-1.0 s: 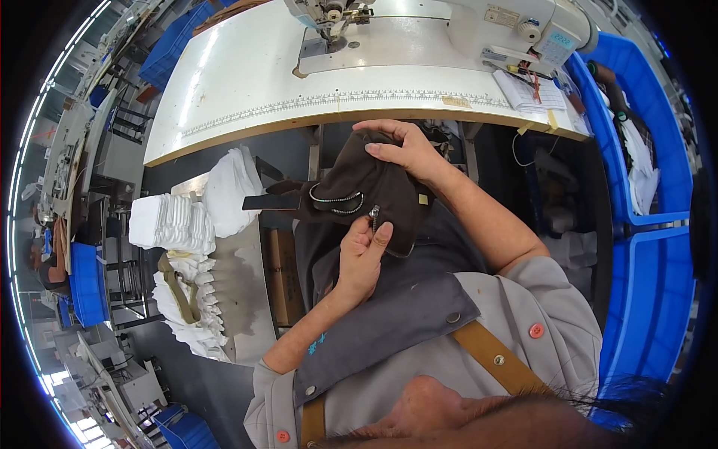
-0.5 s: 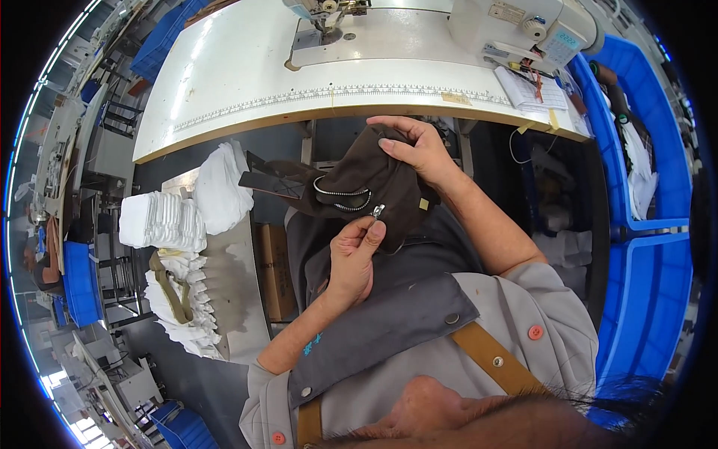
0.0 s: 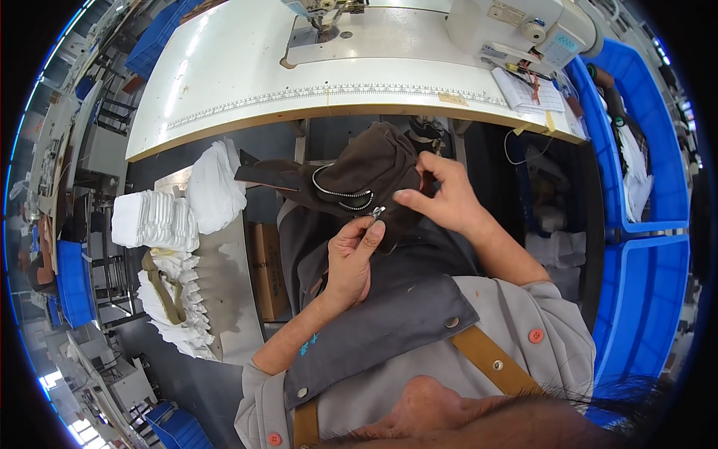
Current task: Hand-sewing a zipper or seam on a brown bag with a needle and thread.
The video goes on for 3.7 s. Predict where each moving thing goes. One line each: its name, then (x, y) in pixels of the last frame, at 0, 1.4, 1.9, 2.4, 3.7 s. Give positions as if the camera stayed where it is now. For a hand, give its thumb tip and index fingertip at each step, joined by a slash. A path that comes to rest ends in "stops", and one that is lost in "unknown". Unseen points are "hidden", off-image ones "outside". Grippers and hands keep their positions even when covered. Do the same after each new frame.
dark brown zippered bag: (365, 177) (360, 177) (368, 174) (367, 175) (546, 150)
left hand: (377, 228)/(381, 220) (381, 219)/(381, 218) (391, 225)/(393, 224) (391, 228)/(396, 224) (375, 155)/(370, 112)
right hand: (399, 193)/(426, 184) (384, 211)/(414, 210) (397, 194)/(416, 207) (398, 196)/(418, 208) (560, 201)/(569, 135)

